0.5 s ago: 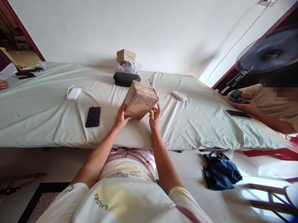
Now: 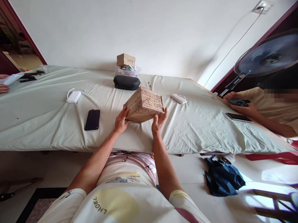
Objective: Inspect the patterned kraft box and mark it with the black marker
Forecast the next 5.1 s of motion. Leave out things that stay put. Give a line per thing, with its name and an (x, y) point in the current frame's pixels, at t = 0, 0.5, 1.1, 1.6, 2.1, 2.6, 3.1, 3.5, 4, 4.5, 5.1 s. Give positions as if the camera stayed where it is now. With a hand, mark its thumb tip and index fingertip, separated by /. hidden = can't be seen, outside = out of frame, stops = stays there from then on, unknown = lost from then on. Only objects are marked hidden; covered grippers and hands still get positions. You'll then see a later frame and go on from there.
patterned kraft box: (143, 105) (144, 105) (135, 104) (133, 108) (135, 107) (134, 107) (135, 108) (134, 107) (135, 107) (135, 106) (134, 105)
left hand: (131, 120)/(128, 108) (131, 120)/(127, 108) (123, 113)/(115, 106) (124, 115)/(116, 107) (124, 115)/(116, 106) (127, 116)/(120, 105) (124, 115)/(119, 106) (120, 116)/(119, 115) (121, 119)/(119, 117) (130, 118)/(121, 113) (126, 115)/(120, 113)
right hand: (156, 114)/(165, 106) (159, 114)/(163, 107) (150, 112)/(152, 110) (144, 118)/(145, 119) (145, 115)/(151, 108) (145, 114)/(148, 106) (148, 115)/(148, 115) (146, 119)/(147, 118) (145, 120)/(147, 120) (139, 116)/(147, 115) (143, 115)/(148, 114)

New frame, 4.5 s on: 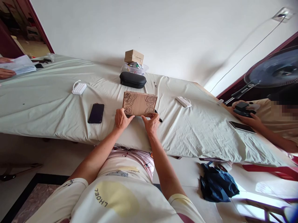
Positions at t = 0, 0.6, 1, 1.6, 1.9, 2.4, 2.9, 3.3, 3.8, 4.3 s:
left hand: (133, 116)/(125, 110) (130, 112)/(124, 110) (121, 109)/(122, 109) (122, 111)/(122, 112) (122, 111)/(122, 112) (122, 114)/(122, 113) (121, 116)/(121, 114) (125, 113)/(124, 107) (125, 112)/(124, 105) (126, 110)/(124, 105)
right hand: (142, 115)/(151, 114) (147, 114)/(152, 114) (158, 113)/(156, 115) (150, 115)/(151, 113) (147, 117)/(151, 114) (148, 118)/(150, 116) (148, 120)/(150, 117) (143, 114)/(149, 112) (145, 114)/(149, 112) (147, 114)/(151, 109)

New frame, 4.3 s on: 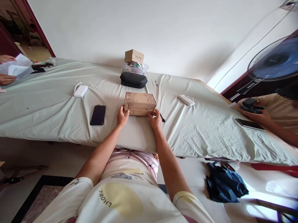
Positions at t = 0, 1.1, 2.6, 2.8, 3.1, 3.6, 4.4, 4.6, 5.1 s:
left hand: (127, 111)/(125, 106) (131, 110)/(135, 103) (126, 111)/(125, 105) (125, 114)/(126, 112) (125, 114)/(125, 113) (127, 114)/(124, 112) (134, 113)/(124, 105) (130, 112)/(123, 105) (132, 112)/(122, 104)
right hand: (149, 114)/(153, 109) (156, 112)/(159, 107) (154, 113)/(156, 104) (153, 113)/(155, 106) (149, 113)/(152, 111) (147, 116)/(151, 110) (144, 113)/(155, 107) (147, 112)/(154, 108) (150, 112)/(153, 108)

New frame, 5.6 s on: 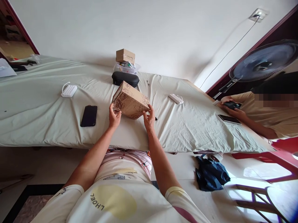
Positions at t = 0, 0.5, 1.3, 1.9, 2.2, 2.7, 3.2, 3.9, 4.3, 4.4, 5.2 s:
patterned kraft box: (131, 100) (130, 100) (129, 99) (132, 99) (131, 100) (134, 101) (138, 100) (134, 101) (136, 101) (135, 102) (130, 104)
left hand: (121, 110)/(113, 103) (122, 109)/(107, 102) (129, 117)/(116, 103) (128, 116)/(119, 103) (127, 116)/(117, 102) (127, 117)/(120, 103) (127, 115)/(122, 104) (124, 112)/(121, 105) (127, 113)/(123, 104) (126, 113)/(122, 103) (120, 110)/(115, 100)
right hand: (144, 111)/(150, 104) (145, 110)/(148, 107) (135, 114)/(140, 112) (133, 115)/(138, 115) (135, 115)/(137, 116) (142, 111)/(141, 117) (143, 110)/(142, 114) (147, 110)/(155, 104) (151, 110)/(154, 107) (151, 110)/(154, 107) (141, 115)/(142, 116)

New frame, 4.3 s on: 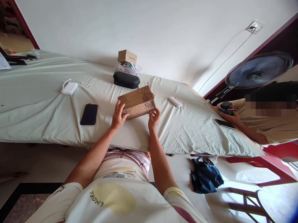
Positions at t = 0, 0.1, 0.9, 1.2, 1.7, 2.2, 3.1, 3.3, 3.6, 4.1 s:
patterned kraft box: (136, 102) (136, 103) (131, 105) stops
left hand: (127, 113)/(124, 104) (126, 113)/(123, 103) (120, 110)/(116, 100) (120, 110)/(117, 100) (123, 110)/(119, 102) (123, 109)/(119, 101) (123, 109)/(118, 100) (122, 109)/(118, 100) (125, 107)/(119, 101) (124, 106)/(119, 101)
right hand: (151, 111)/(154, 108) (151, 111)/(154, 109) (141, 116)/(142, 117) (142, 113)/(145, 106) (144, 110)/(147, 106) (143, 109)/(147, 106) (139, 109)/(146, 105) (139, 108)/(146, 105) (139, 109)/(147, 106) (144, 109)/(148, 105)

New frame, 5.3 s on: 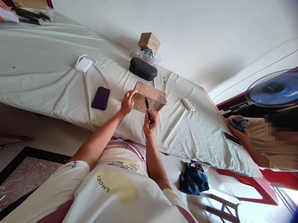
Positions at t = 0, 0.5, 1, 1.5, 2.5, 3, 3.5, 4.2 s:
black marker: (149, 111) (142, 109) (169, 104) (168, 107) (167, 113) stops
black smartphone: (101, 98) (101, 98) (101, 98) (101, 98) (101, 98) (104, 99) (129, 98) (138, 105)
left hand: (133, 99)/(137, 91) (134, 101)/(138, 91) (133, 102)/(137, 90) (125, 103)/(125, 90) (103, 97)/(90, 97) (108, 104)/(94, 99) (134, 107)/(122, 101) (143, 115)/(130, 103)
right hand: (148, 114)/(147, 110) (142, 108)/(141, 106) (166, 105)/(167, 101) (160, 112)/(159, 110) (164, 111)/(164, 108) (172, 113)/(172, 110) (153, 117)/(154, 111) (138, 123)/(134, 122)

